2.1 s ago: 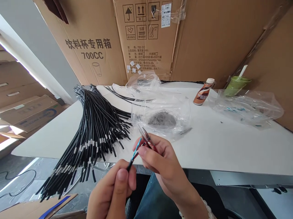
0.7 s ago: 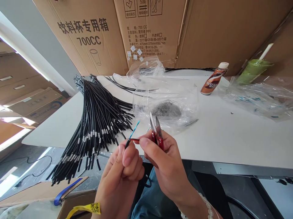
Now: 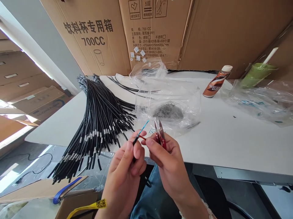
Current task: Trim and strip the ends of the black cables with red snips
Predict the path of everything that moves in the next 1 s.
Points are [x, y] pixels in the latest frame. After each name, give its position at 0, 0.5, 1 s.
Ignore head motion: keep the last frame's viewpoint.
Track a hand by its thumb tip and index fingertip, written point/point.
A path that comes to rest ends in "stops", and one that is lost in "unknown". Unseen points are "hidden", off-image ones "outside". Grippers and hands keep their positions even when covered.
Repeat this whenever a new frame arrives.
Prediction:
red thread snips: [161, 138] [173, 138] [164, 162]
black cable with yellow tag: [135, 142] [130, 143] [129, 147]
left hand: [136, 140]/[142, 152] [130, 142]/[135, 157] [127, 145]/[138, 154]
right hand: [146, 137]/[151, 151] [166, 139]/[163, 139] [148, 159]/[155, 157]

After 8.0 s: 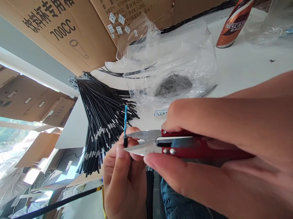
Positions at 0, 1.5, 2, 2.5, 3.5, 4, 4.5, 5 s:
red thread snips: hidden hidden hidden [174, 145] [182, 165] [182, 154] [173, 142] [203, 217]
black cable with yellow tag: hidden hidden hidden [131, 143] [157, 148] [164, 165] [165, 178] [164, 178]

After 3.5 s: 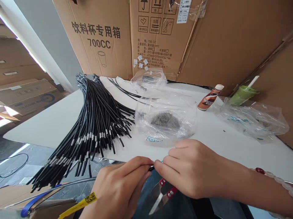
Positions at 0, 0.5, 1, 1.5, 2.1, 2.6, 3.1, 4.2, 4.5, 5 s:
red thread snips: [168, 187] [169, 178] [167, 164] outside [172, 214] [179, 195] outside [177, 198] outside [171, 195]
black cable with yellow tag: [151, 168] [154, 185] [155, 195] [156, 192] [160, 195] [157, 213] [161, 212] [159, 196] [159, 199] [160, 196]
left hand: [143, 174]/[153, 175] [147, 186]/[160, 193] [145, 198]/[160, 202] [147, 190]/[160, 196] [151, 194]/[160, 207] unknown
right hand: [167, 162]/[171, 173] [169, 183]/[168, 188] [162, 203]/[167, 198] [180, 187]/[188, 205] [174, 197]/[181, 204] outside/[180, 217] [183, 210]/outside [178, 208]/[184, 209] [180, 200]/outside [177, 211]/[178, 202]

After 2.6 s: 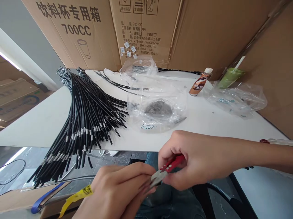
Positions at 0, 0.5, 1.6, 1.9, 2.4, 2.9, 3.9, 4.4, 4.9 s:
red thread snips: [168, 168] [171, 205] [167, 171] [166, 198] [163, 170] [173, 141] [180, 159] [181, 159] [180, 156]
black cable with yellow tag: [150, 184] [154, 183] [152, 172] [152, 174] [153, 172] [152, 170] [153, 170] [153, 171] [151, 165]
right hand: [167, 188]/[170, 184] [172, 179]/[184, 193] [168, 178]/[173, 177] [170, 172]/[179, 185] [168, 181]/[168, 174] [160, 160]/[161, 158] [175, 159]/[191, 164] [175, 161]/[189, 164] [173, 157]/[181, 162]

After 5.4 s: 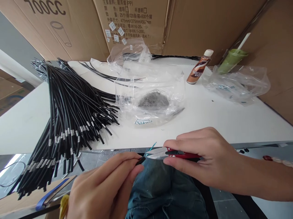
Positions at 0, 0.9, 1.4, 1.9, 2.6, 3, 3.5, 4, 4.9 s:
red thread snips: [173, 154] [168, 152] [162, 159] [161, 158] [168, 127] [169, 160] [158, 150] [177, 148] [177, 167]
black cable with yellow tag: [140, 161] [139, 155] [144, 161] [139, 160] [146, 163] [147, 163] [152, 176] [145, 183] [136, 166]
left hand: [134, 171]/[141, 164] [134, 163]/[137, 161] [134, 171]/[142, 167] [133, 170]/[137, 162] [141, 169]/[147, 166] [142, 167]/[147, 166] [148, 176]/[154, 178] [135, 178]/[145, 196] [129, 161]/[130, 192]
right hand: [166, 157]/[170, 159] [163, 154]/[164, 148] [175, 163]/[191, 179] [172, 163]/[177, 174] [164, 137]/[165, 140] [161, 157]/[158, 162] [160, 170]/[170, 171] [154, 174]/[149, 170] [144, 163]/[153, 171]

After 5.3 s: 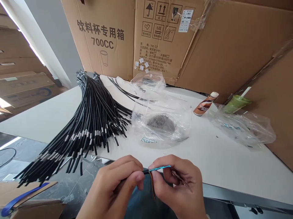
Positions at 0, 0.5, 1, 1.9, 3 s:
red thread snips: [179, 178] [177, 174] [178, 181] [172, 186] [175, 187]
black cable with yellow tag: [146, 172] [145, 172] [140, 170] [148, 160] [150, 169]
left hand: [140, 170]/[139, 194] [135, 171]/[143, 182] [130, 174]/[139, 171] [139, 166]/[146, 161] [146, 170]/[149, 175]
right hand: [152, 172]/[150, 174] [153, 175]/[152, 176] [148, 170]/[147, 174] [156, 161]/[152, 183] [177, 168]/[180, 180]

